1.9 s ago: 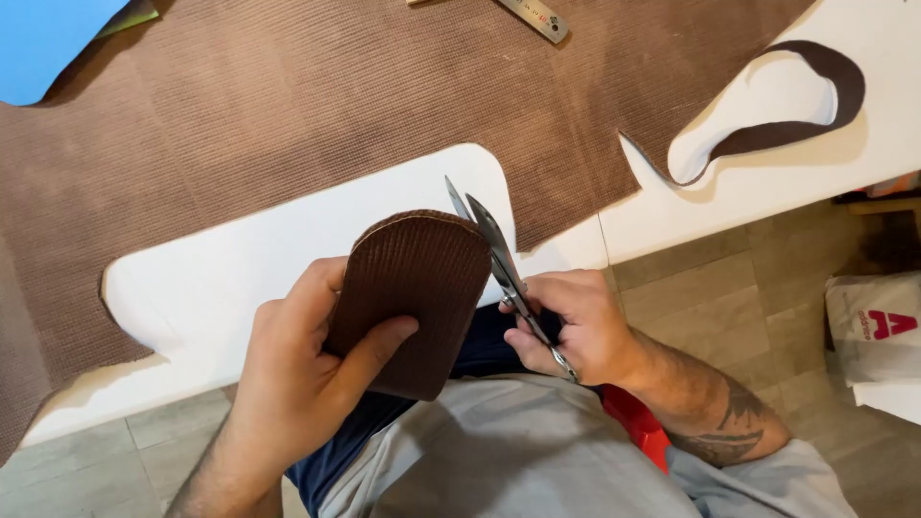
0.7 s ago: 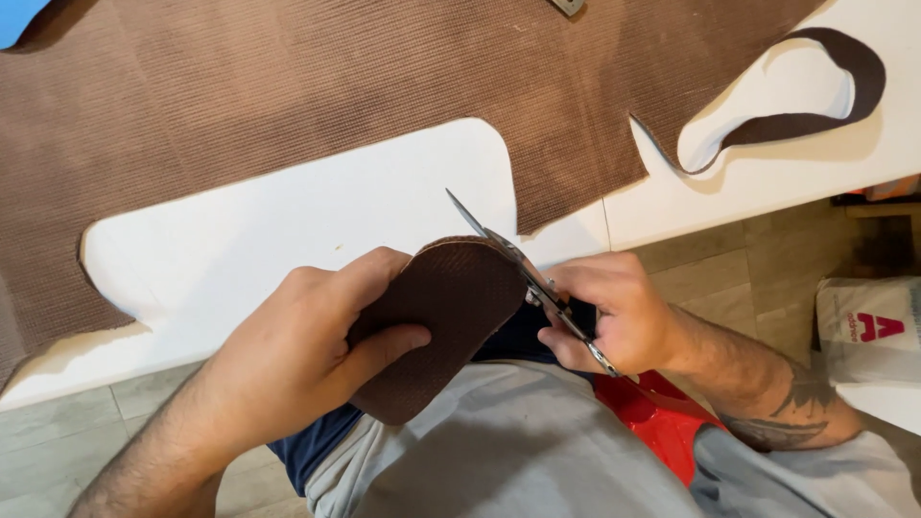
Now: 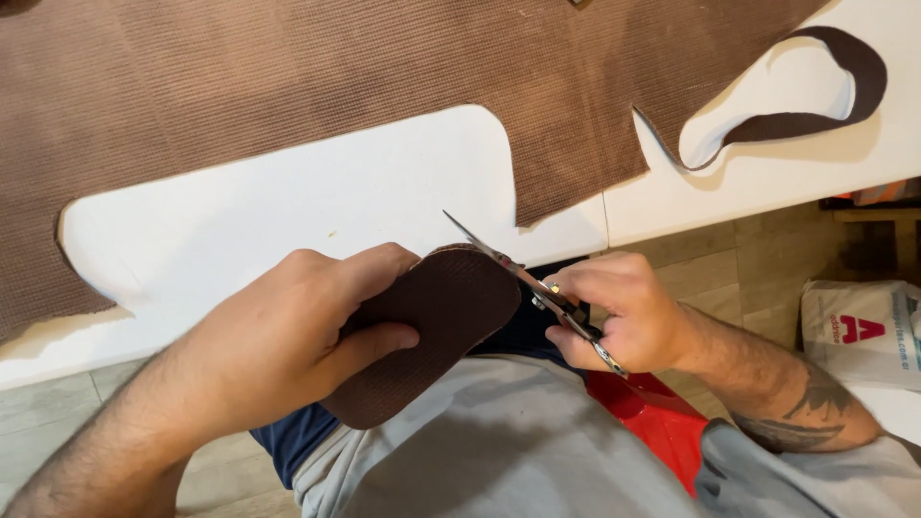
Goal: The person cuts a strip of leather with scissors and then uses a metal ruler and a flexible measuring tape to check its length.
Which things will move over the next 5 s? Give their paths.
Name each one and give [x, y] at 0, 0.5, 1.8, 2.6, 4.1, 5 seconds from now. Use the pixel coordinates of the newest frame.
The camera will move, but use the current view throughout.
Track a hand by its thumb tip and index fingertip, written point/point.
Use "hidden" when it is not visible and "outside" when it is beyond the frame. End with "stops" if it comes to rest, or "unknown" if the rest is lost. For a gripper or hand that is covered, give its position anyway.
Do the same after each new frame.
dark brown leather strip with rounded ends: [427, 325] [439, 330] [274, 80] [304, 144] [286, 160] [403, 205]
large metal scissors: [538, 288] [541, 283] [488, 250] [493, 252] [485, 261] [507, 145]
left hand: [405, 335]/[405, 297] [425, 341]/[404, 316] [348, 275]/[354, 289] [414, 206]/[286, 136] [400, 221]/[278, 150] [476, 342]/[464, 305]
right hand: [548, 326]/[549, 298] [551, 325]/[556, 300] [502, 313]/[498, 303] [483, 317]/[487, 299] [486, 316]/[480, 303] [466, 228]/[470, 183]

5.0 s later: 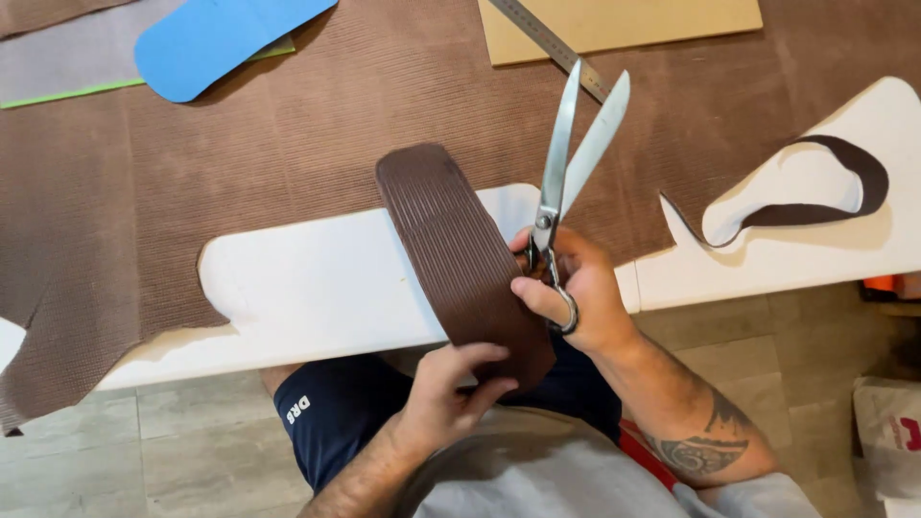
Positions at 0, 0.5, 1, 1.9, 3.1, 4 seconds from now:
dark brown leather strip with rounded ends: [460, 259] [426, 261] [435, 272] [519, 311] [464, 364] [473, 337]
large metal scissors: [550, 216] [544, 288] [538, 299] [629, 199] [561, 328] [565, 223]
left hand: [515, 384]/[506, 348] [442, 269]/[361, 188] [445, 283]/[406, 226] [512, 339]/[499, 272] [477, 347]/[428, 359] [533, 434]/[555, 355]
right hand: [513, 280]/[517, 245] [504, 350]/[510, 313] [498, 355]/[500, 313] [562, 291]/[559, 244] [571, 368]/[578, 343] [538, 308]/[525, 277]

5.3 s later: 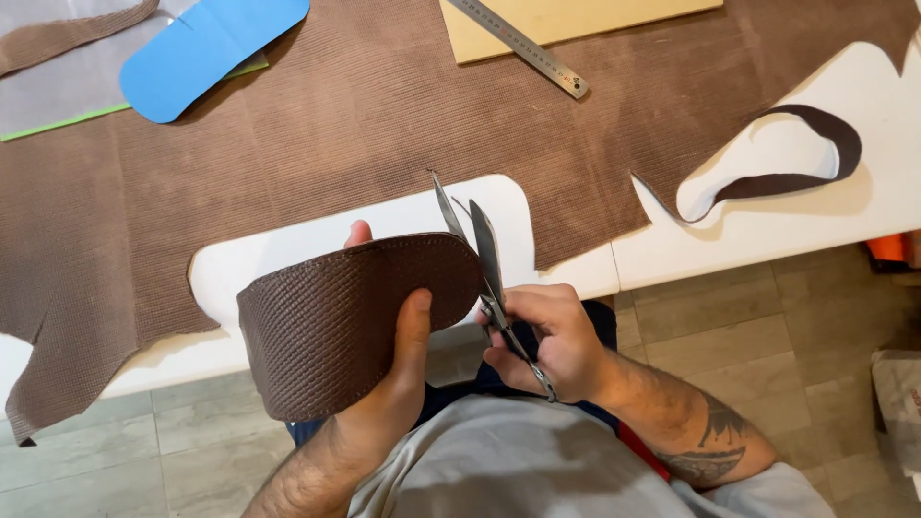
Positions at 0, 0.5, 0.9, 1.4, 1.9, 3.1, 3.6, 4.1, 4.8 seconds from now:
dark brown leather strip with rounded ends: [345, 309] [331, 310] [337, 302] [339, 280] [346, 279] [373, 246] [386, 268] [265, 107] [147, 186]
large metal scissors: [494, 299] [495, 306] [497, 301] [502, 298] [501, 304] [519, 335] [511, 372] [717, 88] [696, 122]
left hand: [418, 298]/[350, 238] [407, 301]/[349, 228] [419, 306]/[373, 227] [411, 304]/[358, 206] [417, 306]/[372, 212] [307, 193]/[302, 160] [322, 201]/[326, 178] [190, 0]/outside [46, 68]/outside
right hand: [483, 348]/[481, 324] [498, 352]/[495, 337] [501, 350]/[496, 339] [511, 346]/[504, 332] [509, 353]/[500, 339] [491, 379]/[506, 372] [489, 412]/[508, 401] [691, 147]/[737, 90] [525, 218]/[530, 174]

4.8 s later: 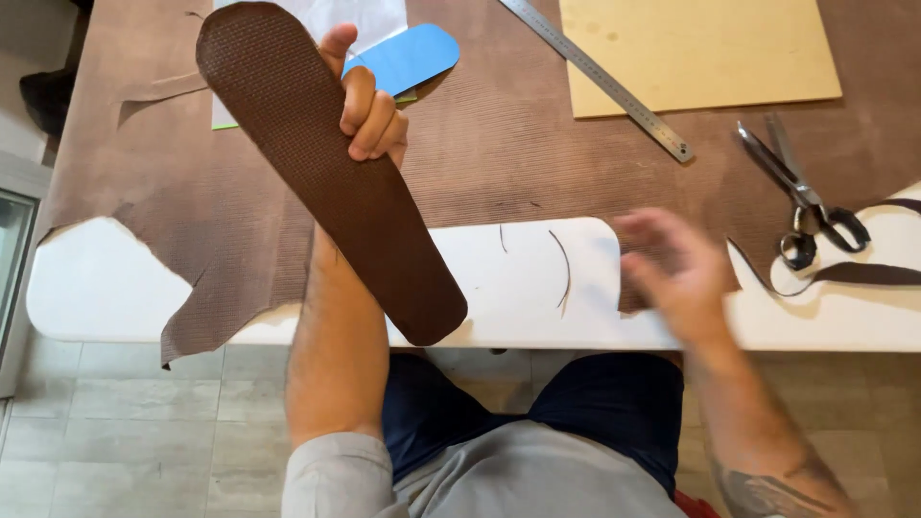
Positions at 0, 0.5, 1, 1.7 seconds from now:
dark brown leather strip with rounded ends: [338, 173] [468, 232] [476, 238] [424, 195]
left hand: [303, 80]/[348, 34] [207, 173]/[319, 132] [371, 290]/[370, 207] [361, 256]/[352, 183]
right hand: [621, 256]/[630, 219] [575, 196]/[576, 178] [592, 256]/[590, 181] [505, 221]/[511, 153]

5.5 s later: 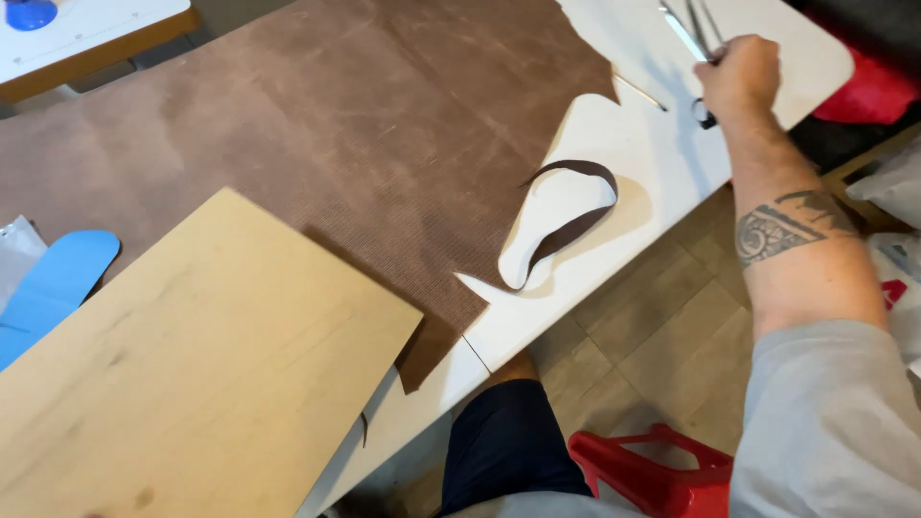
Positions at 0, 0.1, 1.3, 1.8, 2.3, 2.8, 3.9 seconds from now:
large metal scissors: [705, 60] [712, 78] [707, 92] stops
metal ruler: hidden hidden [651, 118] [551, 167] [322, 252] [309, 235] [317, 237]
yellow rectangular board: hidden [223, 356] [386, 167] [400, 168] stops
right hand: [693, 70]/[708, 64] [706, 88]/[720, 87] [674, 211]/[675, 212] [638, 287]/[635, 259] [423, 327]/[405, 297] [402, 324]/[391, 285] [392, 348]/[393, 316]

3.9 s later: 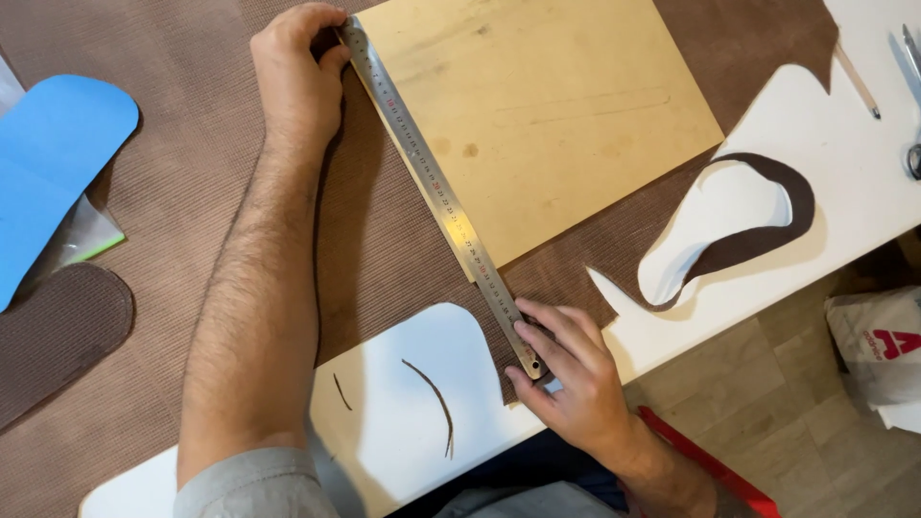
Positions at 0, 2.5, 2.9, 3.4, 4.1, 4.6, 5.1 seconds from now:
metal ruler: [440, 194] [449, 85] [457, 124] [456, 91] outside outside outside
curved dark leather offcut: [780, 236] [780, 236] [780, 236] [780, 236] [780, 236] [780, 236] [819, 206]
right hand: [506, 363]/[516, 325] [540, 367]/[544, 310] [859, 159]/[835, 158] [903, 217]/[868, 204] [894, 162]/[847, 137] outside outside

